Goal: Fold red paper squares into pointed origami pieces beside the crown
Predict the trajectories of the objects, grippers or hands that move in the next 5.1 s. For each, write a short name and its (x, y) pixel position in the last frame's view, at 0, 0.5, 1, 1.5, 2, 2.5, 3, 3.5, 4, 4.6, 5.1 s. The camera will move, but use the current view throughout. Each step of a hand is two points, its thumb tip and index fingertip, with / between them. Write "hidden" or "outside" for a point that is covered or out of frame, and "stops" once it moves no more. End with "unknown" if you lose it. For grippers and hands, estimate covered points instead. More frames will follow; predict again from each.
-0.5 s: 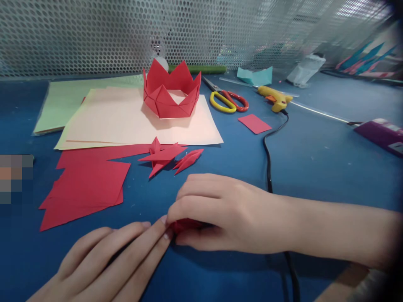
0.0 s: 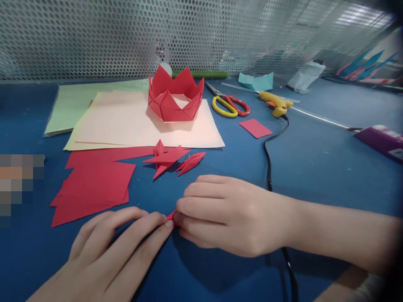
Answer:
small red folded paper piece: (174, 218) (173, 222) (173, 221) (181, 218) (189, 215) (187, 216) (185, 217) (181, 218) (183, 213) (175, 218) (180, 215)
right hand: (184, 226)/(191, 230) (178, 227)/(187, 236) (184, 220)/(181, 227) (181, 219)/(182, 224) (181, 227)/(186, 230) (186, 227)/(183, 231) (188, 225)/(191, 232) (187, 227)/(191, 230) (184, 215)/(175, 221) (179, 216)/(176, 214) (179, 217)/(176, 218)

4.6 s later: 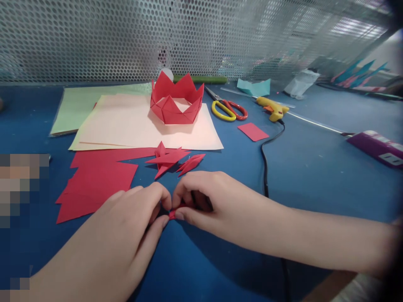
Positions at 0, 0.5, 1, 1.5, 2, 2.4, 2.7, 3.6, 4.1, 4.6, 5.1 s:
small red folded paper piece: (176, 214) (181, 211) (179, 203) (181, 202) (182, 196) (180, 206) (174, 202) (170, 221) (168, 216) (178, 201) (172, 209)
left hand: (165, 214)/(162, 220) (166, 220)/(166, 223) (168, 212)/(160, 223) (168, 204)/(160, 214) (173, 203)/(160, 207) (169, 204)/(165, 215) (172, 198)/(166, 198) (167, 218)/(162, 232) (163, 219)/(154, 231) (164, 207)/(146, 222) (173, 213)/(167, 217)
right hand: (179, 211)/(177, 210) (180, 213)/(177, 213) (177, 211)/(172, 208) (176, 210)/(179, 221) (177, 203)/(178, 218) (180, 216)/(202, 230) (176, 208)/(194, 229) (180, 221)/(181, 240) (178, 224)/(177, 241) (197, 200)/(181, 210) (177, 212)/(184, 216)

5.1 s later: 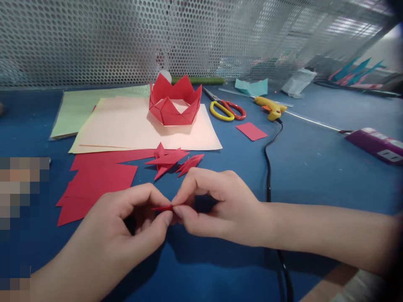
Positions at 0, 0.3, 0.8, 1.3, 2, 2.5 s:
small red folded paper piece: (171, 209) (169, 208) (175, 214) (173, 219) (187, 233) (183, 213)
left hand: (172, 213)/(166, 218) (179, 217)/(161, 232) (181, 219)/(159, 234) (177, 219)/(159, 237) (159, 240)/(172, 233) (157, 226)/(169, 221)
right hand: (176, 212)/(183, 215) (179, 216)/(173, 224) (180, 217)/(195, 236) (177, 220)/(188, 241) (186, 248)/(200, 240) (180, 232)/(189, 213)

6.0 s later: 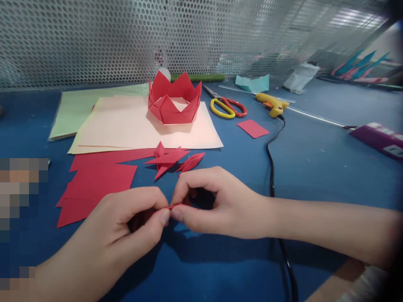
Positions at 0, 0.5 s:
small red folded paper piece: (171, 207) (173, 216)
left hand: (167, 207)/(155, 235) (165, 217)/(146, 242)
right hand: (173, 222)/(182, 220) (174, 226)/(188, 240)

